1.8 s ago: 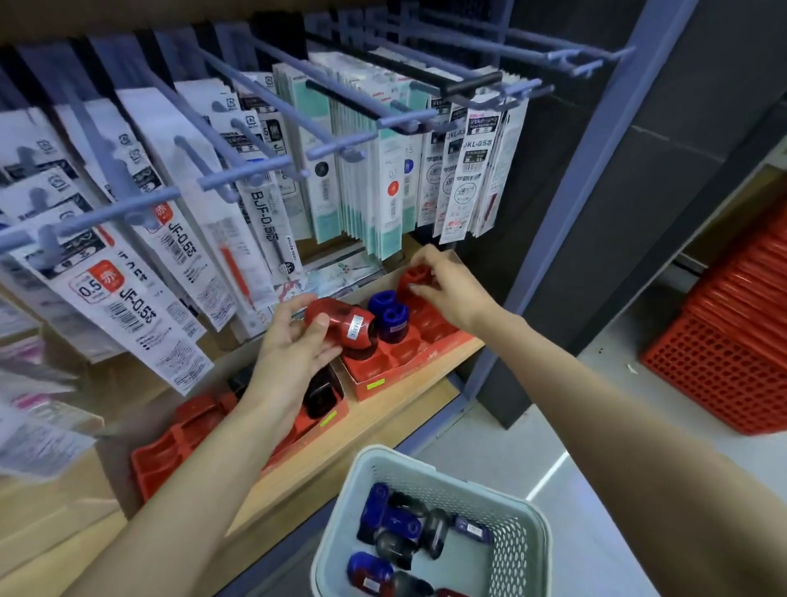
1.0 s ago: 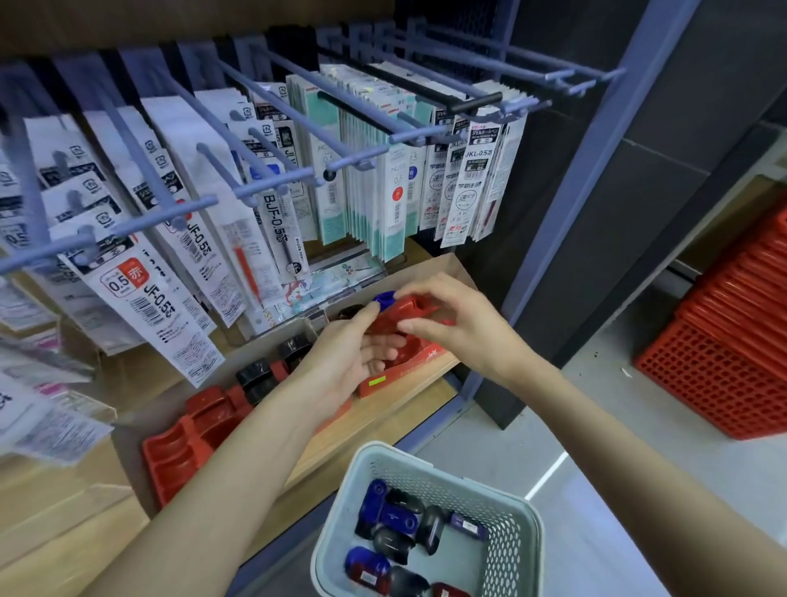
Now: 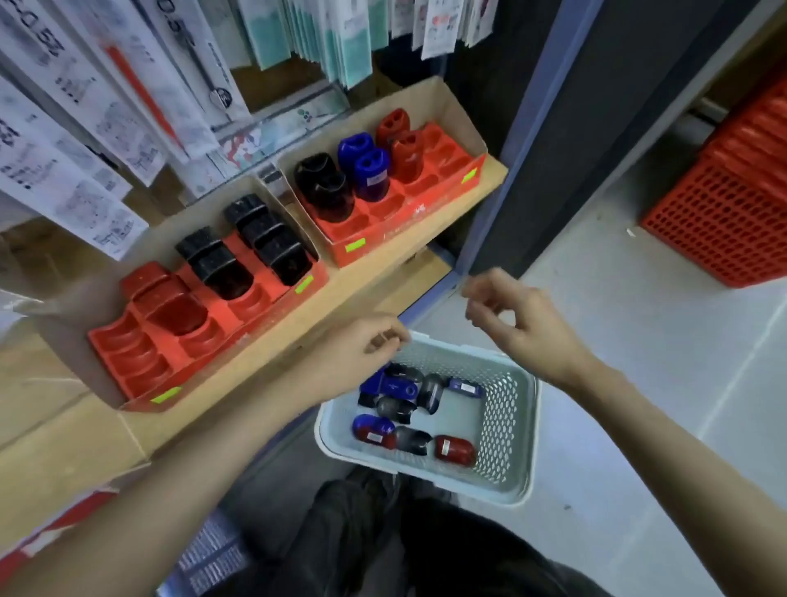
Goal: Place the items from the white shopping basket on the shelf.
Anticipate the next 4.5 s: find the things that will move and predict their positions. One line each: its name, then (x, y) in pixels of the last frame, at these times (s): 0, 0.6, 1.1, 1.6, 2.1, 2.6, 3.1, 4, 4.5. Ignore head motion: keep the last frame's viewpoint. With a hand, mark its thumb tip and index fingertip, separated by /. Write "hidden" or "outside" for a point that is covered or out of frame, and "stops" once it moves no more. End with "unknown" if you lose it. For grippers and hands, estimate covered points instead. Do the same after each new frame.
red oval sharpener: (455, 450) (445, 449) (444, 424) (461, 337) (441, 131) (424, 144) (425, 162) stops
red flat sharpener: (375, 438) (388, 439) (393, 445) (391, 360) (342, 279) (224, 282) (168, 320) (187, 328) (187, 328)
left hand: (400, 341)/(413, 341) (387, 446)/(387, 426) (391, 448)/(395, 438) (390, 331)/(415, 346) (362, 258)/(363, 245) (248, 280)/(226, 257) (182, 315)/(156, 294) (374, 400)/(378, 383) (405, 382)/(410, 359)
right hand: (471, 303)/(463, 298) (444, 444)/(444, 434) (438, 419)/(449, 414) (463, 328)/(463, 312) (427, 145)/(423, 118) (436, 164)/(422, 156) (393, 213)/(371, 170) (450, 397)/(434, 390) (431, 398)/(443, 398)

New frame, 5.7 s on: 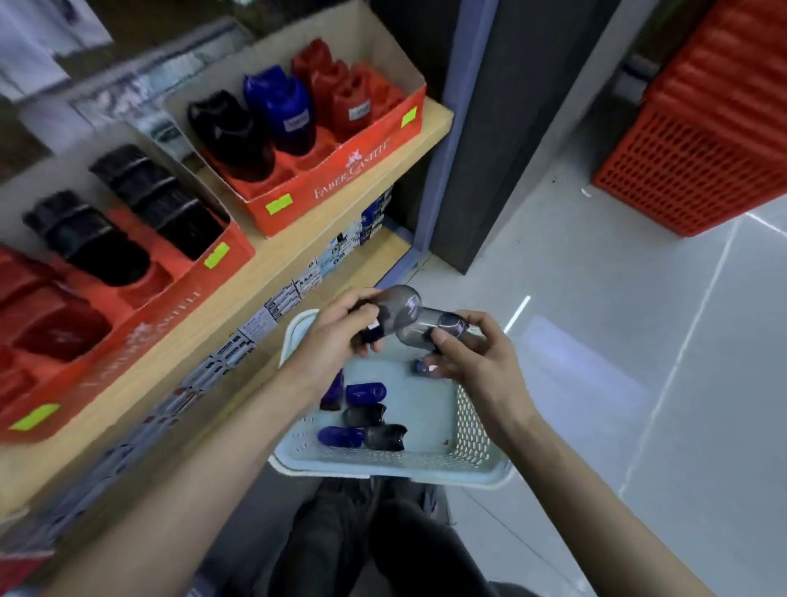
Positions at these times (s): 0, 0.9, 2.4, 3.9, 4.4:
black oval sharpener: (387, 311) (205, 103) (256, 162) stops
black oval sharpener: (432, 329) (312, 82) (350, 48) stops
black oval sharpener: (364, 416) (364, 416) (364, 416) (371, 382) (402, 227)
black oval sharpener: (385, 437) (385, 437) (385, 437) (413, 387) (463, 253)
left hand: (373, 312)/(392, 301) (210, 78)/(166, 29) (317, 199)/(319, 178) (385, 402)/(383, 373) (420, 258)/(424, 197)
right hand: (434, 333)/(444, 320) (308, 90)/(303, 38) (441, 62)/(411, 32) (412, 394)/(404, 373) (458, 265)/(473, 236)

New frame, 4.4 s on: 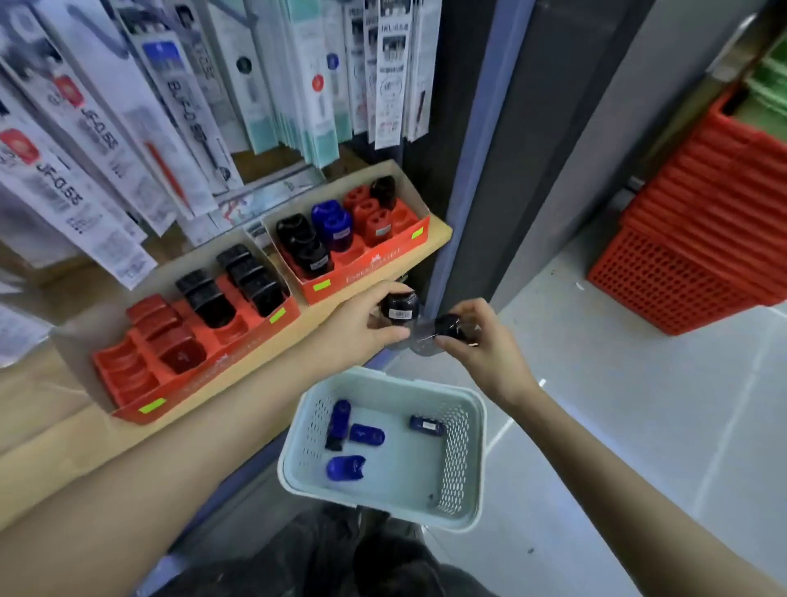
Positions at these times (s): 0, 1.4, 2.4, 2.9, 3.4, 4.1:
black oval sharpener: (397, 310) (377, 229) (412, 211) stops
black oval sharpener: (440, 331) (394, 199) stops
blue flat sharpener: (366, 434) (366, 434) (366, 434) (366, 434) (370, 432) (368, 409)
blue flat sharpener: (427, 426) (427, 426) (427, 426) (427, 426) (418, 420) (399, 413)
left hand: (408, 331)/(415, 292) (392, 246)/(372, 223) (344, 300)/(352, 266) (359, 344)/(367, 341) (368, 433)/(375, 411) (369, 402)/(376, 385)
right hand: (436, 339)/(448, 320) (393, 215)/(384, 213) (403, 215)/(411, 195) (445, 323)/(434, 318) (425, 439)/(421, 423) (400, 408)/(404, 391)

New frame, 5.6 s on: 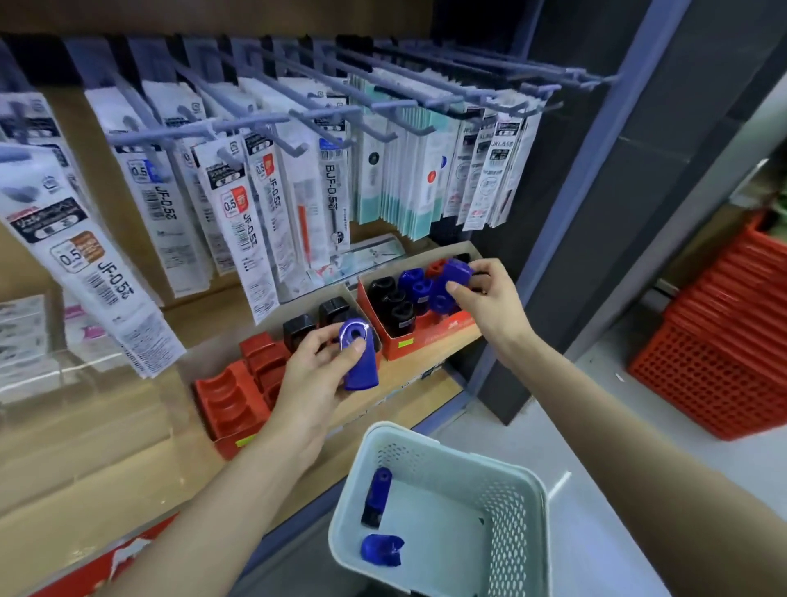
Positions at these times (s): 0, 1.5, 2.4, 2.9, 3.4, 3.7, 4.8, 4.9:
blue flat sharpener: (358, 354) (172, 442) (229, 382) (219, 373) stops
blue flat sharpener: (450, 286) (319, 424) (339, 401) (245, 375) (233, 395) stops
blue flat sharpener: (379, 489) (379, 489) (379, 489) (379, 489) (379, 489) (379, 489) (399, 511) (405, 507)
blue oval sharpener: (381, 550) (381, 550) (381, 550) (381, 550) (381, 550) (381, 550) (440, 510) (449, 499)
left hand: (362, 339)/(354, 321) (197, 436)/(172, 427) (247, 393)/(219, 343) (218, 501)/(224, 452) (220, 489)/(240, 461) (364, 492)/(376, 485) (398, 513)/(392, 509) (403, 507)/(399, 499)
right hand: (449, 280)/(461, 268) (311, 431)/(295, 404) (328, 399)/(314, 362) (245, 385)/(246, 358) (239, 402)/(226, 368) (407, 465)/(401, 466) (443, 513)/(446, 501) (452, 501)/(454, 485)

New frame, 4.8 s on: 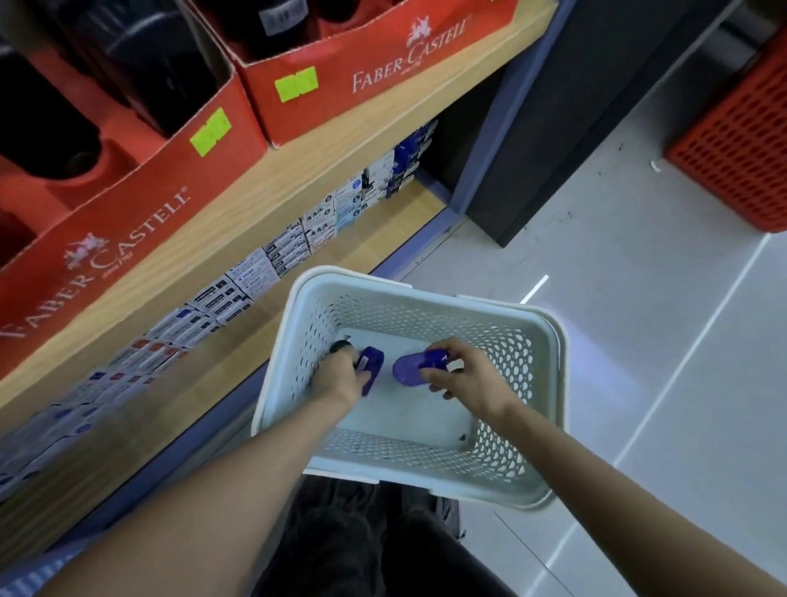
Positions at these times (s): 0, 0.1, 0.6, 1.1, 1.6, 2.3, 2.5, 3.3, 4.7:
blue flat sharpener: (369, 367) (375, 365) (355, 297) (290, 337) (259, 395) (224, 416) (11, 468) outside outside
blue oval sharpener: (419, 367) (429, 357) outside outside outside stops
black flat sharpener: (339, 348) (339, 348) (339, 348) (339, 348) (343, 368) (361, 336) (347, 268) (199, 209) (82, 122)
left hand: (367, 370)/(360, 366) (372, 367)/(366, 356) (345, 307)/(346, 276) (278, 350)/(278, 322) (241, 387)/(257, 370) (219, 414)/(207, 385) outside outside outside
right hand: (423, 370)/(426, 355) (434, 360)/(437, 337) outside outside (363, 372)/(322, 353) (349, 375)/(306, 315) (306, 340)/(247, 231) unknown

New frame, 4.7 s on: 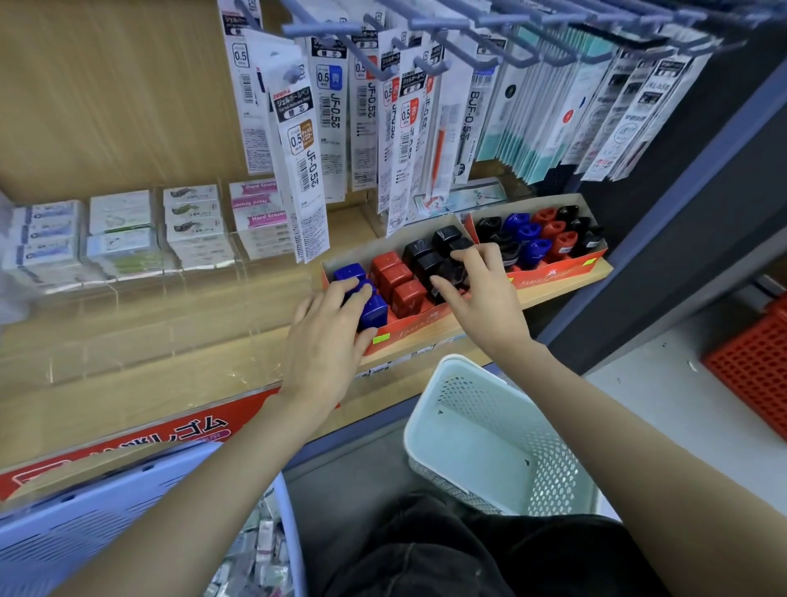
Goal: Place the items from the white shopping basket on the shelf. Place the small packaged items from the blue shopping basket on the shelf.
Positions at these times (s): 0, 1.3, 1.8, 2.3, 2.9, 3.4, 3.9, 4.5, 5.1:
white shopping basket: (500, 446) (507, 442) (580, 417) (578, 425) stops
blue shopping basket: (160, 535) (160, 535) (160, 535) (160, 535) (160, 535) outside (304, 557) (424, 510) (424, 514)
left hand: (370, 329)/(362, 282) (438, 412)/(427, 396) (525, 389)/(514, 349) (494, 405)/(501, 393) (168, 557)/(175, 543) (248, 520)/(248, 499) (164, 578)/(101, 526) (318, 510)/(296, 438) (390, 482)/(381, 451)
right hand: (439, 274)/(454, 255) (591, 505)/(592, 502) (650, 482)/(658, 487) (550, 411)/(536, 399) (268, 500)/(285, 486) (316, 515)/(316, 520) (433, 487)/(428, 471) (543, 482)/(559, 455) (426, 506)/(422, 488)

